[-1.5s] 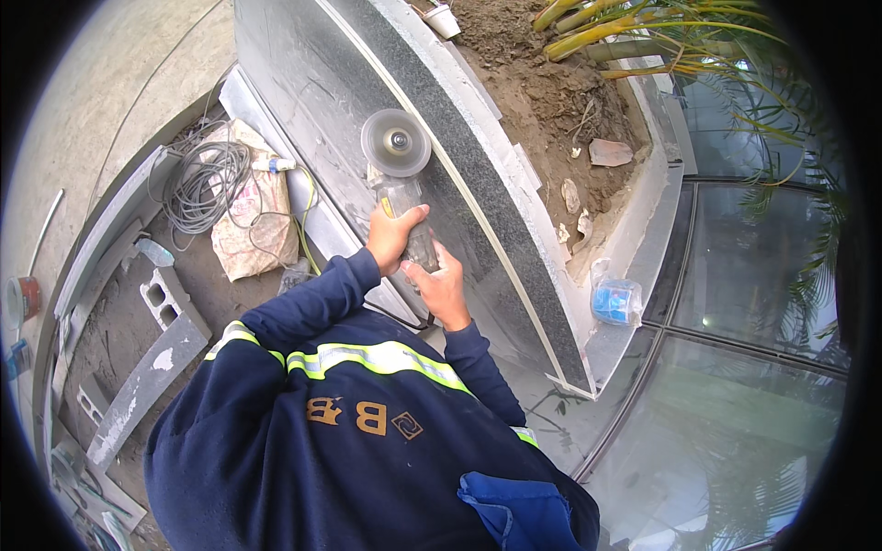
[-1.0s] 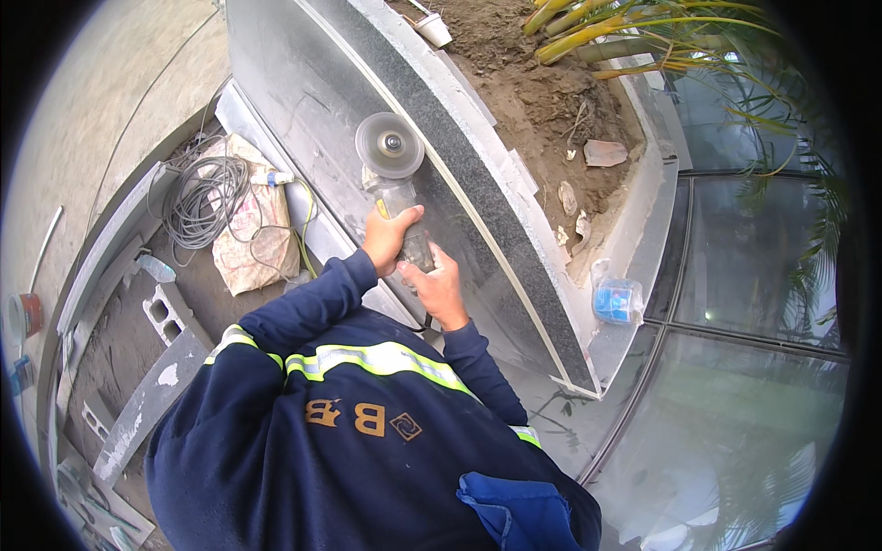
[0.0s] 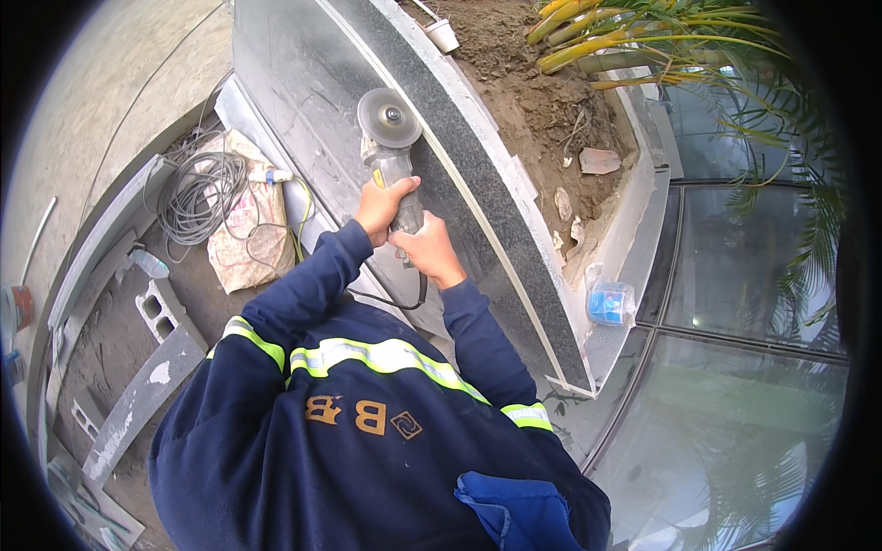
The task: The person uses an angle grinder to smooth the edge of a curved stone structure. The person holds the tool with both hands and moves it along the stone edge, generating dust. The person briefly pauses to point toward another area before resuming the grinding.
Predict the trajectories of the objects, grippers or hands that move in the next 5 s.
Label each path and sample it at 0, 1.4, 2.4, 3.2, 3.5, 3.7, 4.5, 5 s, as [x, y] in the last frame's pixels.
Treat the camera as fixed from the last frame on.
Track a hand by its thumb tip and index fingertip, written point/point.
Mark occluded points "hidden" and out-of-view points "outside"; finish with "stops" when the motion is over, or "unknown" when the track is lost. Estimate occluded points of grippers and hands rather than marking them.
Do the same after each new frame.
gray angle grinder: [394, 165] [406, 207] [408, 207] [398, 185] [393, 176] [390, 165] [408, 210] [397, 178]
left hand: [416, 183]/[408, 179] [430, 227]/[417, 216] [427, 227]/[414, 216] [418, 204]/[409, 197] [416, 195]/[409, 188] [412, 182]/[405, 175] [428, 227]/[416, 217] [420, 195]/[410, 187]
right hand: [390, 236]/[399, 225] [406, 281]/[412, 267] [404, 281]/[411, 272] [393, 257]/[401, 249] [389, 247]/[398, 239] [384, 235]/[392, 229] [405, 282]/[412, 272] [396, 249]/[403, 243]

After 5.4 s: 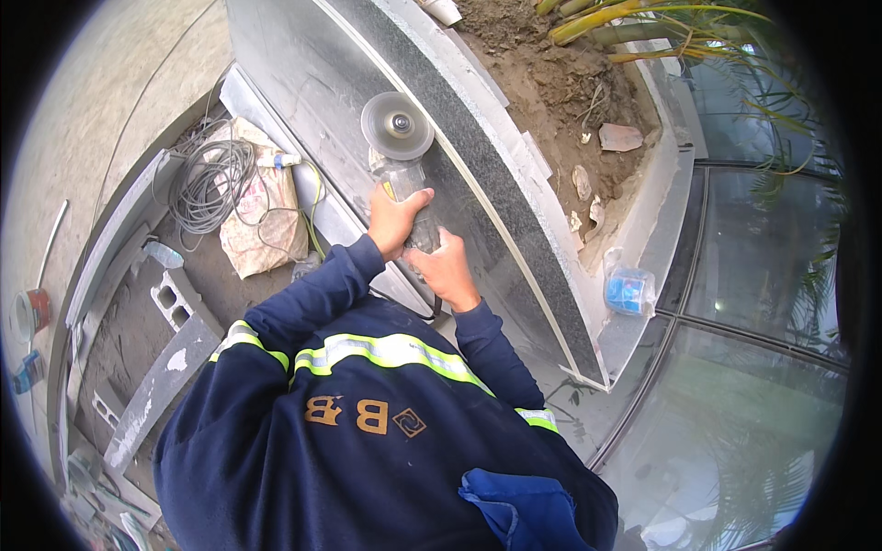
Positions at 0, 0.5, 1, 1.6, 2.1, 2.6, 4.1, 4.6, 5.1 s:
gray angle grinder: [404, 175] [407, 179] [401, 158] [425, 205] [429, 211] [416, 184] [425, 214] [427, 215] [433, 220]
left hand: [429, 191]/[417, 183] [432, 197]/[418, 185] [428, 176]/[418, 169] [447, 224]/[429, 211] [452, 230]/[433, 217] [440, 202]/[423, 190] [447, 232]/[434, 219] [451, 234]/[439, 221] [455, 239]/[440, 226]
right hand: [405, 249]/[412, 240] [412, 254]/[417, 244] [406, 236]/[412, 230] [427, 281]/[433, 271] [429, 287]/[436, 277] [419, 261]/[424, 251] [428, 289]/[434, 278] stops

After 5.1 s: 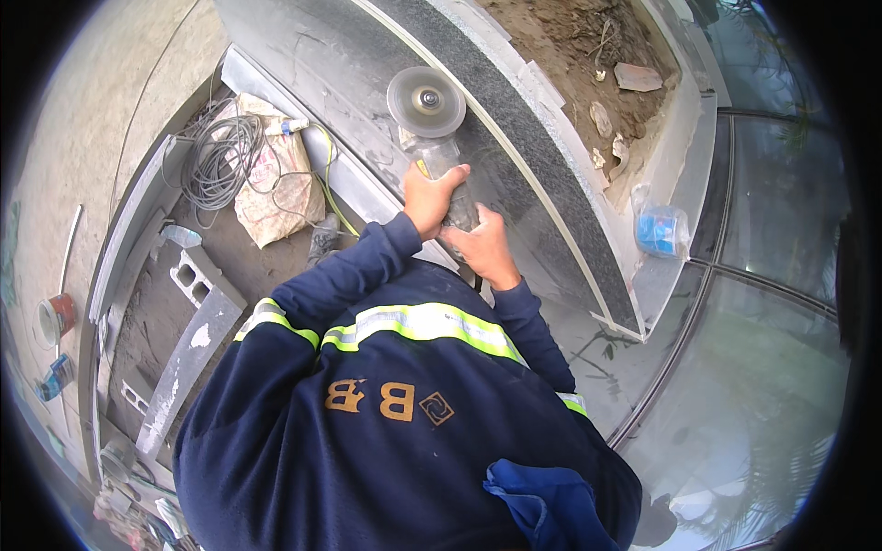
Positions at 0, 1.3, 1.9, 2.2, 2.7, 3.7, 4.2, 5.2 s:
gray angle grinder: [438, 152] [403, 94] [433, 147] [425, 135] [412, 121] [433, 151] [423, 134] [436, 154]
left hand: [464, 169]/[447, 159] [432, 110]/[426, 106] [455, 161]/[446, 156] [449, 155]/[438, 144] [437, 140]/[429, 133] [458, 169]/[447, 159] [449, 151]/[439, 143] [461, 173]/[447, 163]
right hand: [442, 230]/[450, 218] [409, 172]/[416, 167] [435, 224]/[444, 216] [427, 213]/[436, 208] [415, 199]/[426, 195] [436, 228]/[442, 220] [428, 211]/[434, 203] [440, 232]/[449, 224]

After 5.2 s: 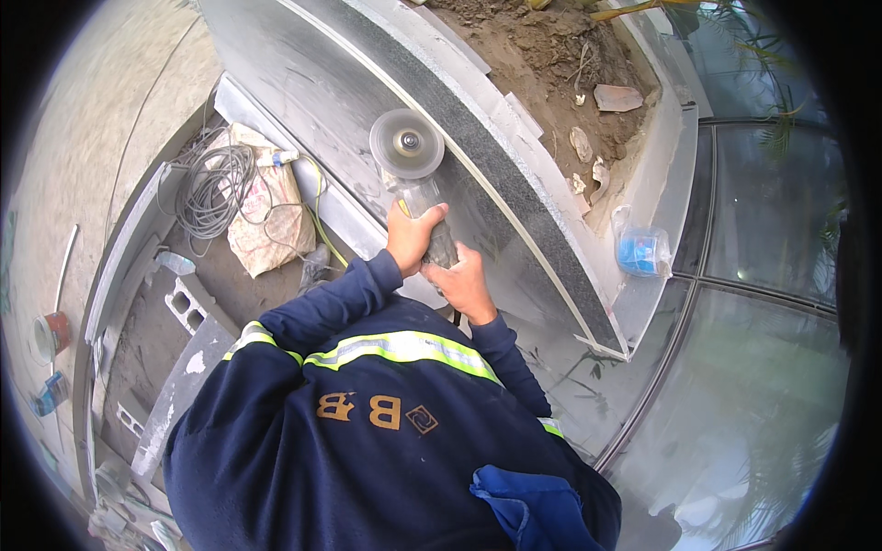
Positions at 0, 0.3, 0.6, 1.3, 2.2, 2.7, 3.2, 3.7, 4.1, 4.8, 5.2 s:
gray angle grinder: [418, 191] [421, 198] [423, 199] [403, 164] [423, 196] [430, 204] [424, 185] [415, 168] [415, 167] [440, 209] [436, 202]
left hand: [442, 209]/[428, 200] [446, 217]/[433, 207] [446, 217]/[433, 206] [429, 178]/[421, 173] [449, 215]/[436, 204] [455, 220]/[440, 211] [449, 199]/[434, 191] [441, 180]/[430, 174] [442, 180]/[427, 173] [465, 223]/[443, 212] [461, 216]/[440, 206]
right hand: [422, 267]/[431, 259] [426, 274]/[434, 264] [426, 274]/[435, 262] [413, 238]/[420, 227] [434, 273]/[443, 262] [439, 278]/[444, 267] [435, 259]/[441, 253] [426, 241]/[432, 236] [426, 241]/[432, 236] [447, 282]/[452, 274] [442, 276]/[448, 267]

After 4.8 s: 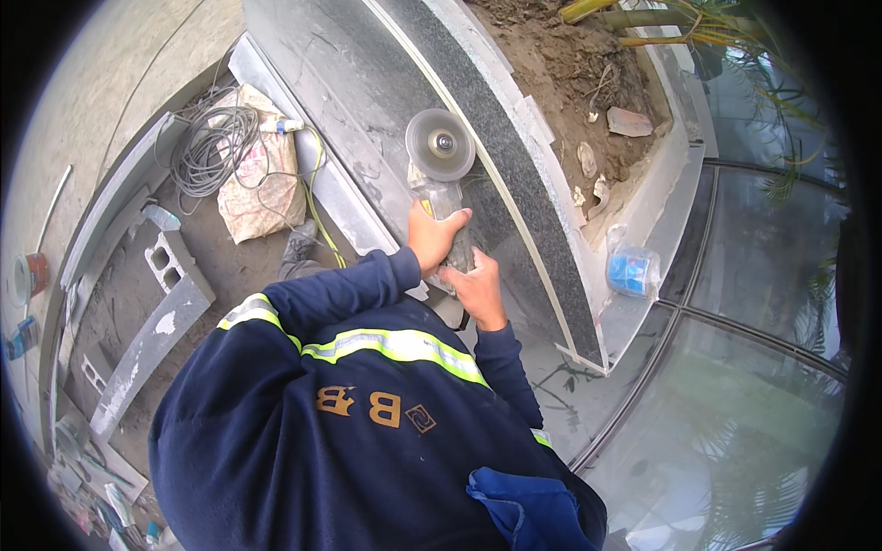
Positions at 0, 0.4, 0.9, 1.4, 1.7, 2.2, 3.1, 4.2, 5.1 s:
gray angle grinder: [444, 194] [442, 186] [434, 164] [435, 164] [445, 197] [445, 193] [430, 154] [440, 203] [423, 175]
left hand: [467, 212]/[446, 199] [464, 204]/[444, 192] [455, 179]/[439, 168] [459, 182]/[441, 169] [464, 213]/[450, 200] [464, 210]/[449, 197] [455, 174]/[444, 168] [460, 226]/[449, 214] [447, 197]/[440, 192]
right hand: [440, 268]/[446, 261] [436, 261]/[443, 254] [431, 238]/[436, 231] [432, 238]/[437, 232] [441, 270]/[446, 263] [439, 267]/[444, 259] [428, 231]/[434, 227] [428, 276]/[440, 266] [415, 250]/[427, 245]

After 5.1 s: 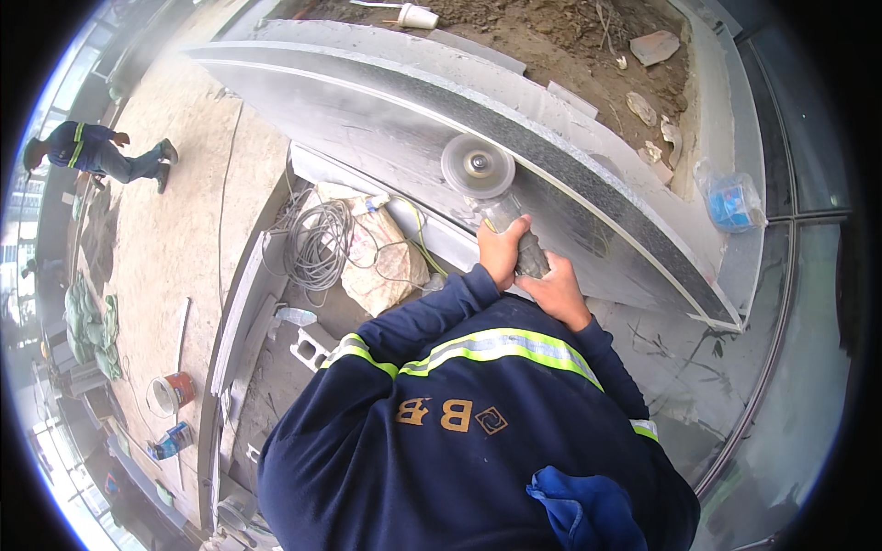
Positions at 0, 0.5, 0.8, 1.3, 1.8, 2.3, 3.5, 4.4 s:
gray angle grinder: [498, 208] [494, 194] [509, 210] [527, 234] [517, 224] [505, 214] [533, 237] [512, 213]
left hand: [527, 218]/[519, 216] [521, 203]/[513, 199] [533, 217]/[523, 214] [551, 242]/[541, 240] [543, 236]/[534, 234] [533, 222]/[524, 221] [559, 247]/[548, 241] [537, 222]/[528, 221]
right hand: [518, 278]/[529, 269] [516, 264]/[525, 261] [528, 278]/[537, 275] [545, 302]/[554, 295] [535, 295]/[546, 286] [524, 283]/[533, 271] [553, 307]/[558, 288] [534, 283]/[540, 270]

